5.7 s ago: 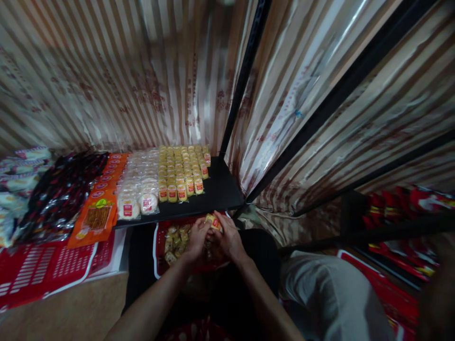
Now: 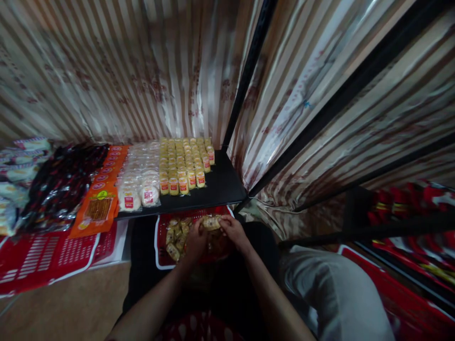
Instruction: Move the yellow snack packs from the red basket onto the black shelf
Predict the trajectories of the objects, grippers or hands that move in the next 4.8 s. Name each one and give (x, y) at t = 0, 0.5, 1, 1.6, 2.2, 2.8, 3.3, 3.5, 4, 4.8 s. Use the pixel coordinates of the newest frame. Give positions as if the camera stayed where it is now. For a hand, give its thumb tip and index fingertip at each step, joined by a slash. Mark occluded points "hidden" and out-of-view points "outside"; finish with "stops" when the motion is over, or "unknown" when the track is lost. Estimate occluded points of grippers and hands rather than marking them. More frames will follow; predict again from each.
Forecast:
yellow snack pack with red label: (211, 224) (211, 217) (218, 204) (224, 176) (216, 161) stops
left hand: (204, 230)/(204, 219) (206, 226)/(207, 216) (219, 210)/(219, 209) (222, 196)/(223, 189) (221, 174)/(215, 168) (218, 176)/(213, 170) (221, 180)/(217, 174) (222, 193)/(219, 185) (215, 241)/(214, 232) (191, 246)/(193, 241)
right hand: (219, 220)/(219, 221) (219, 208)/(218, 218) (221, 209)/(220, 205) (228, 180)/(228, 176) (219, 165)/(219, 161) (217, 165)/(216, 166) (220, 169)/(217, 169) (221, 180)/(219, 178) (213, 230)/(208, 227) (197, 249)/(192, 243)

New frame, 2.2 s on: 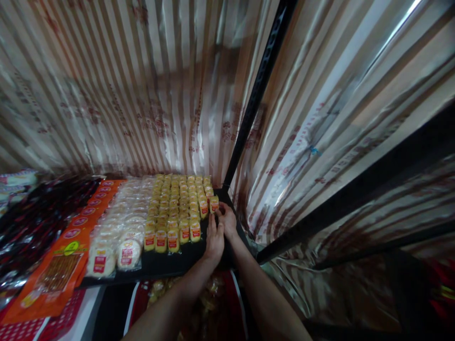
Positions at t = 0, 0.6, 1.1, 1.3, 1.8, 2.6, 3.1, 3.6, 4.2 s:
yellow snack pack with red label: hidden hidden hidden hidden hidden hidden (179, 329) (181, 325) (207, 300)
left hand: (219, 224)/(213, 214) (215, 225)/(211, 215) (218, 234)/(215, 223) (219, 257)/(216, 241) (208, 339)/(207, 316) (174, 335)/(179, 321) (171, 329)/(180, 313) (174, 335)/(181, 315) (195, 311)/(195, 287)
right hand: (218, 210)/(217, 204) (214, 211)/(214, 211) (217, 218)/(215, 217) (219, 234)/(216, 229) (206, 308)/(200, 302) outside/(177, 327) outside/(181, 328) unknown

